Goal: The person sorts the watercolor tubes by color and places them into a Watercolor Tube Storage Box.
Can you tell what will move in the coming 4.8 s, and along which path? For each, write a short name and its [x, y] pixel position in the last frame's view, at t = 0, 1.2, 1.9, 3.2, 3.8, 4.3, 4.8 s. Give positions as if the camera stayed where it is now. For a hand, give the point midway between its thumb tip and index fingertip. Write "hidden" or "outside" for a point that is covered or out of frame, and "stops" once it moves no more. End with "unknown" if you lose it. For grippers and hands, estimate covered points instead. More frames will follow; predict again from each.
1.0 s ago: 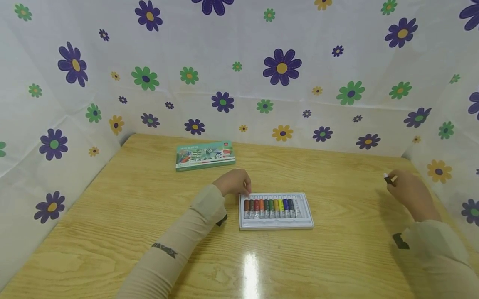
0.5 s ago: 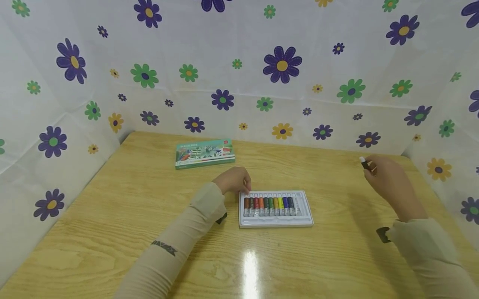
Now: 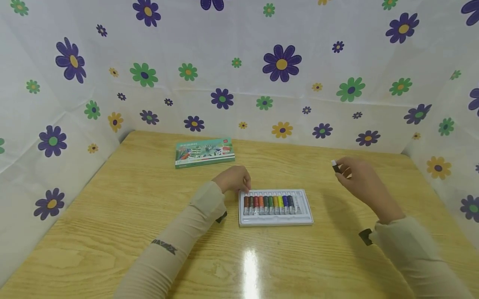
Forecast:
black watercolor tube: [337, 169] [299, 192] [300, 197] [300, 200] stops
right hand: [322, 170] [286, 188] [287, 192] [287, 198] [289, 195] [281, 199] [277, 203]

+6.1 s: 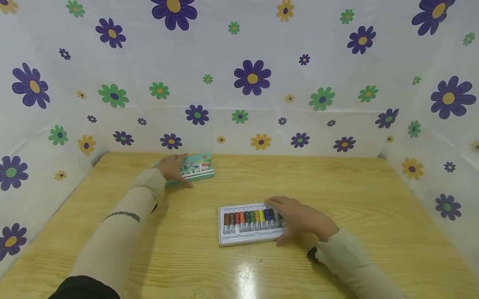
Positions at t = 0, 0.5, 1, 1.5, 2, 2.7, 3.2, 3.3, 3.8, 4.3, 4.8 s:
white tray of paint tubes: [256, 223] [256, 223] [258, 222] [260, 222] [263, 220] [283, 208] [295, 192] [296, 193] [294, 195] stops
green illustrated watercolor box: [184, 169] [185, 171] [187, 178] [190, 184] [191, 190] [188, 192] [202, 198] [204, 197] [210, 198] stops
left hand: [186, 168] [185, 170] [188, 176] [191, 182] [193, 186] [191, 189] [204, 195] [206, 195] [213, 195] stops
right hand: [260, 217] [260, 216] [260, 216] [261, 217] [265, 216] [286, 207] [299, 197] [300, 197] [298, 199] [296, 199] [294, 200]

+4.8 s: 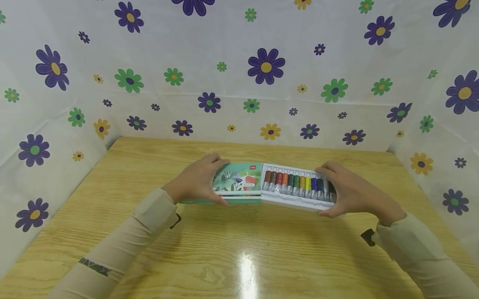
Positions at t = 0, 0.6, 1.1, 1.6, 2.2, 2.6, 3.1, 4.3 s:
black watercolor tube: [332, 189] [329, 190] [328, 191] [325, 190] [319, 190] [311, 179] [309, 181] [300, 182]
white tray of paint tubes: [301, 187] [299, 188] [296, 191] [292, 191] [286, 191] [283, 183] [281, 185] [272, 186]
green illustrated watercolor box: [223, 184] [222, 184] [224, 186] [231, 187] [236, 189] [231, 184] [232, 185] [241, 185]
left hand: [224, 181] [222, 182] [224, 184] [230, 185] [235, 186] [231, 183] [232, 183] [241, 183]
right hand: [303, 190] [302, 191] [300, 193] [298, 191] [292, 190] [300, 182] [301, 185] [292, 186]

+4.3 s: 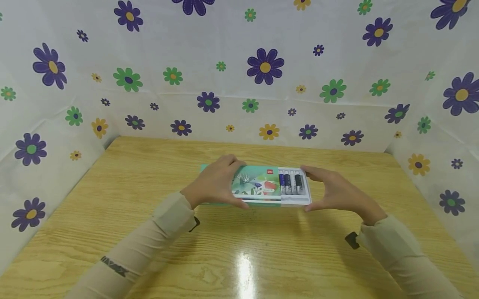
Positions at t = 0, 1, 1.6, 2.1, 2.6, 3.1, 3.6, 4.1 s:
green illustrated watercolor box: [240, 185] [254, 187] [254, 187] [255, 188] [260, 190] [266, 182] [323, 159] hidden
left hand: [240, 183] [252, 185] [253, 185] [254, 186] [259, 189] [255, 180] [234, 170] unknown
right hand: [291, 186] [279, 187] [276, 186] [266, 186] [258, 189] [260, 183] [315, 162] unknown

